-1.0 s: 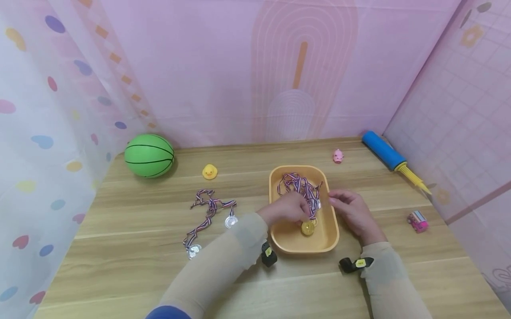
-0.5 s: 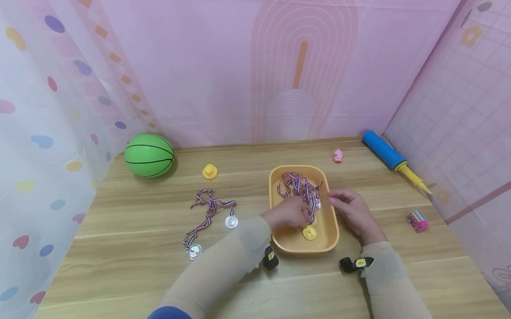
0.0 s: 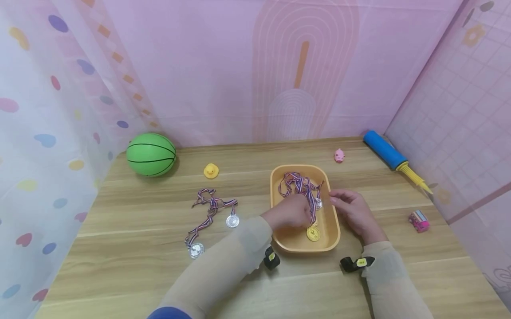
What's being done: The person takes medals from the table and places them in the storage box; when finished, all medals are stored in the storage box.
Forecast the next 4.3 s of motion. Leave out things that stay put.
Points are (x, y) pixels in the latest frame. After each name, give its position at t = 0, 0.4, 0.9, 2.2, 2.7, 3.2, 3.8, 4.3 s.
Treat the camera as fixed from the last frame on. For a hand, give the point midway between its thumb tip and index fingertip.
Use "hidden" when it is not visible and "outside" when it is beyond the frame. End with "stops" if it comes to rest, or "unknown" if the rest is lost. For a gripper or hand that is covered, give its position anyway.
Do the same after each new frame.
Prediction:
silver medal with striped ribbon: (232, 220) (232, 220) (232, 220) (233, 218) (233, 221) (235, 219) (216, 202) (216, 194)
left hand: (291, 221) (289, 208) (236, 204) (224, 219) (224, 216) (227, 211) (207, 192) (203, 185)

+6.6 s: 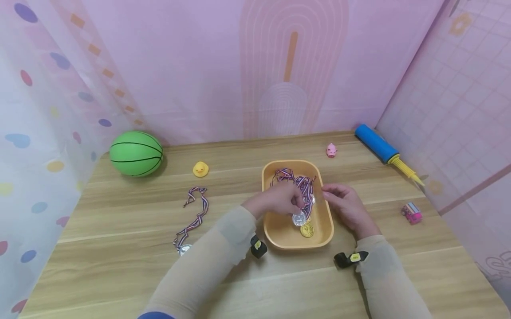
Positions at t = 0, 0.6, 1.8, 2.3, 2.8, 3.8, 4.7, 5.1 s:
silver medal with striped ribbon: (299, 218) (298, 227) (292, 233) stops
silver medal with striped ribbon: (184, 249) (184, 249) (184, 249) (184, 249) (184, 249) (187, 255) stops
left hand: (288, 211) (288, 220) (279, 221) (244, 208) (182, 236) (183, 248) (187, 251) (188, 251)

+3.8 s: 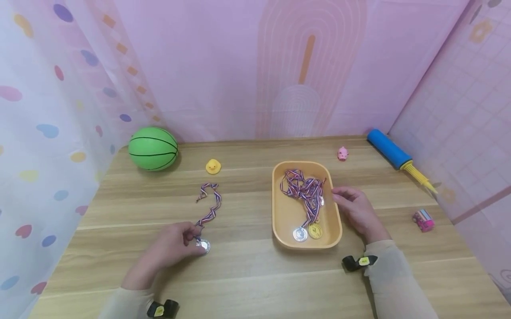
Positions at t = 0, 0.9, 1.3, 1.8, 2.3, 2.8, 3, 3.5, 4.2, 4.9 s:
silver medal with striped ribbon: (203, 245) (204, 246) (206, 246) (206, 245) (207, 236) (212, 228) (214, 225) (222, 216) (241, 193) (279, 132)
left hand: (194, 241) (198, 244) (199, 245) (199, 244) (199, 236) (204, 226) (206, 223) (212, 213) (231, 190) (267, 128)

